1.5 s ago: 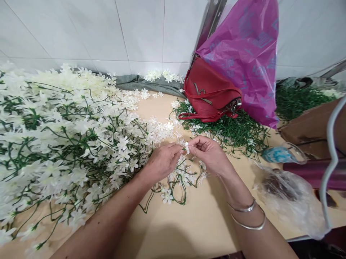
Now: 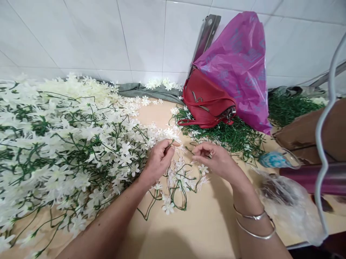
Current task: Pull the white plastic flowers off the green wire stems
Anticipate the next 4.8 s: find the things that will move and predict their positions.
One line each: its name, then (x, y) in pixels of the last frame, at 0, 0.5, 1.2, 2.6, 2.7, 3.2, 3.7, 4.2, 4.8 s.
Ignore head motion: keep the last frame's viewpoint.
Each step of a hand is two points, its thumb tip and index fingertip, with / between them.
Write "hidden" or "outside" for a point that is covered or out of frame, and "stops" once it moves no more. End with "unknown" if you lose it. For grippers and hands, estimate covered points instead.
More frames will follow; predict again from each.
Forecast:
small white plastic flower: (176, 145) (168, 134) (165, 135) (161, 138) (164, 140) (166, 144) (160, 139) stops
thin green wire stem: (172, 143) (162, 135) (162, 142) (163, 148) (164, 149) (166, 151) (163, 148) stops
left hand: (174, 146)/(178, 147) (166, 137)/(172, 140) (169, 140)/(175, 143) (175, 145)/(177, 146) (175, 145)/(177, 147) (176, 146)/(178, 146) (176, 144)/(179, 146) (176, 143)/(176, 151) (177, 143)/(178, 147)
right hand: (193, 156)/(194, 156) (197, 146)/(196, 145) (208, 167)/(204, 170) (178, 146)/(183, 144) (178, 146)/(185, 141) (177, 144)/(181, 138) (178, 144)/(181, 139) (177, 143)/(181, 139) (179, 142)/(182, 144)

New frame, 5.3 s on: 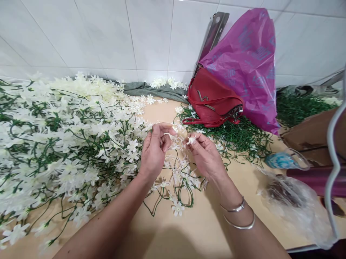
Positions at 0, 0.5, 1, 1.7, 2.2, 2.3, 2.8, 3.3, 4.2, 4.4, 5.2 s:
small white plastic flower: (166, 130) (164, 124) (162, 118) (175, 173) hidden hidden hidden hidden hidden hidden hidden
small white plastic flower: (191, 141) (180, 152) (198, 137) (204, 138) (190, 143) (188, 143) (184, 145) (182, 145) (183, 144) (183, 144) hidden
thin green wire stem: (167, 135) (156, 125) hidden hidden hidden hidden hidden hidden hidden hidden hidden
left hand: (158, 122)/(171, 129) (144, 110)/(160, 118) (181, 134)/(182, 135) (186, 140)/(187, 143) (184, 142)/(182, 146) (184, 142)/(182, 146) (183, 144)/(180, 150) (184, 144)/(181, 150) (182, 142)/(181, 148) (183, 143)/(181, 149) (176, 133)/(178, 135)
right hand: (190, 140)/(191, 142) (177, 154)/(181, 154) (198, 137)/(200, 137) (203, 139)/(204, 137) (190, 141)/(191, 142) (189, 141)/(189, 142) (183, 144)/(185, 146) (182, 143)/(184, 146) (183, 143)/(185, 144) (182, 144)/(184, 146) (197, 136)/(199, 136)

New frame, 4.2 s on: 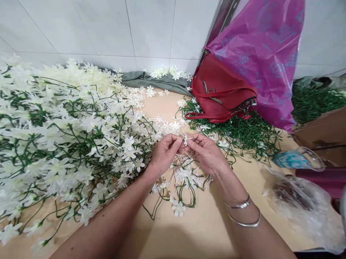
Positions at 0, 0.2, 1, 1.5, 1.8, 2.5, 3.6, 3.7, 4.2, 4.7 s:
branched green wire stem: (187, 194) (187, 194) (187, 194) (187, 194) (187, 194) (187, 194) (187, 194) (187, 194) (180, 192) (178, 194)
left hand: (185, 139)/(183, 145) (185, 140)/(183, 146) (179, 129)/(180, 131) (159, 119)/(146, 92) (192, 150)/(193, 142) (175, 127)/(171, 124) (179, 194)/(183, 189) (176, 185)/(180, 180) (170, 172)/(170, 174) (165, 180)/(166, 182)
right hand: (185, 141)/(188, 141) (184, 141)/(187, 143) (202, 133)/(204, 132) (207, 147)/(205, 149) (211, 137)/(209, 140) (205, 141)/(204, 142) (219, 163)/(215, 162) (216, 163)/(214, 163) (187, 167)/(190, 167) (191, 174)/(193, 175)

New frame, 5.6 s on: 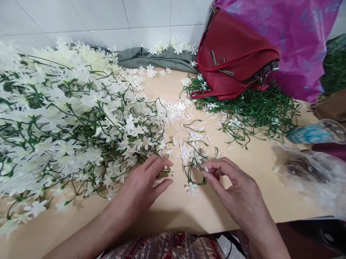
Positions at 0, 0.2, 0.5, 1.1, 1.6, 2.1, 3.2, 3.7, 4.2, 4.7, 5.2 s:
branched green wire stem: (192, 173) (192, 173) (183, 175) (178, 172) (177, 164) (180, 167) (182, 163) (180, 165) (180, 164) (182, 164) (194, 164)
small white plastic flower: (192, 189) (192, 189) (191, 181) (184, 164) (178, 150) (186, 151) (185, 149) (189, 153) (188, 150) (192, 154) (206, 150)
left hand: (167, 176)/(172, 167) (178, 188)/(184, 180) (183, 180)/(190, 173) (181, 162)/(189, 160) (174, 146)/(174, 151) (187, 149)/(185, 157) (180, 144)/(181, 149) (187, 148)/(188, 154) (186, 148)/(186, 153) (185, 152)/(187, 148) (184, 151)/(192, 146)
right hand: (207, 171)/(205, 170) (202, 190)/(191, 183) (197, 181)/(191, 181) (182, 163)/(184, 170) (193, 156)/(196, 157) (193, 161)/(192, 160) (201, 155)/(201, 162) (194, 158)/(192, 164) (193, 154)/(191, 160) (197, 153)/(195, 153) (207, 151)/(212, 152)

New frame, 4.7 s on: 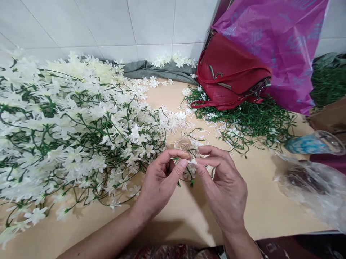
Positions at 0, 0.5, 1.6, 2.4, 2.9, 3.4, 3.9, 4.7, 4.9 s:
branched green wire stem: (183, 173) (195, 173) (188, 174) (185, 177) (183, 177) (183, 176) stops
small white plastic flower: (192, 163) (206, 159) (194, 160) (189, 162) (187, 161) (187, 161) (188, 158) (188, 161) (186, 161)
left hand: (186, 161)/(188, 157) (185, 160)/(193, 155) (189, 159)/(187, 165) (183, 161)/(183, 168) (184, 160)/(185, 166) (183, 159)/(183, 167) (183, 159)/(185, 162) (182, 159)/(184, 167) (182, 159)/(183, 166)
right hand: (198, 162)/(196, 162) (207, 160)/(212, 161) (194, 157)/(193, 164) (187, 160)/(189, 165) (186, 158)/(188, 161) (185, 159)/(189, 163) (190, 157)/(190, 155) (185, 160)/(188, 162) (185, 158)/(188, 161)

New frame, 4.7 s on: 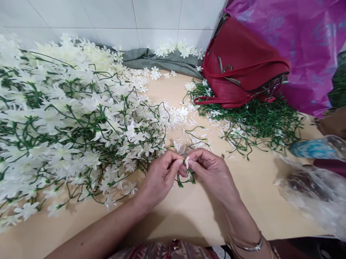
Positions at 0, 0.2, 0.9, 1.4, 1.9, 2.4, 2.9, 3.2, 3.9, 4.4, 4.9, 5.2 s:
tiny white plastic stamen: hidden hidden hidden hidden hidden (205, 141) (184, 158) (179, 156) (173, 147) (180, 153) (191, 155) (193, 154)
left hand: (182, 160)/(183, 167) (182, 159)/(183, 166) (170, 154)/(169, 158) (164, 154)/(173, 145) (172, 156)/(181, 147) (175, 156)/(182, 148) (181, 159)/(187, 157) (177, 156)/(179, 157) (171, 150)/(175, 142) (178, 153)/(182, 146) (181, 162)/(191, 157) (180, 164)/(186, 152)
right hand: (185, 160)/(188, 163) (185, 158)/(188, 162) (216, 139)/(213, 138) (214, 139)/(205, 135) (216, 138)/(209, 137) (211, 139)/(212, 142) (187, 160)/(188, 165) (205, 137)/(202, 139) (206, 128)/(204, 129) (187, 155)/(189, 159) (190, 156)/(193, 149) (195, 155)/(196, 157)

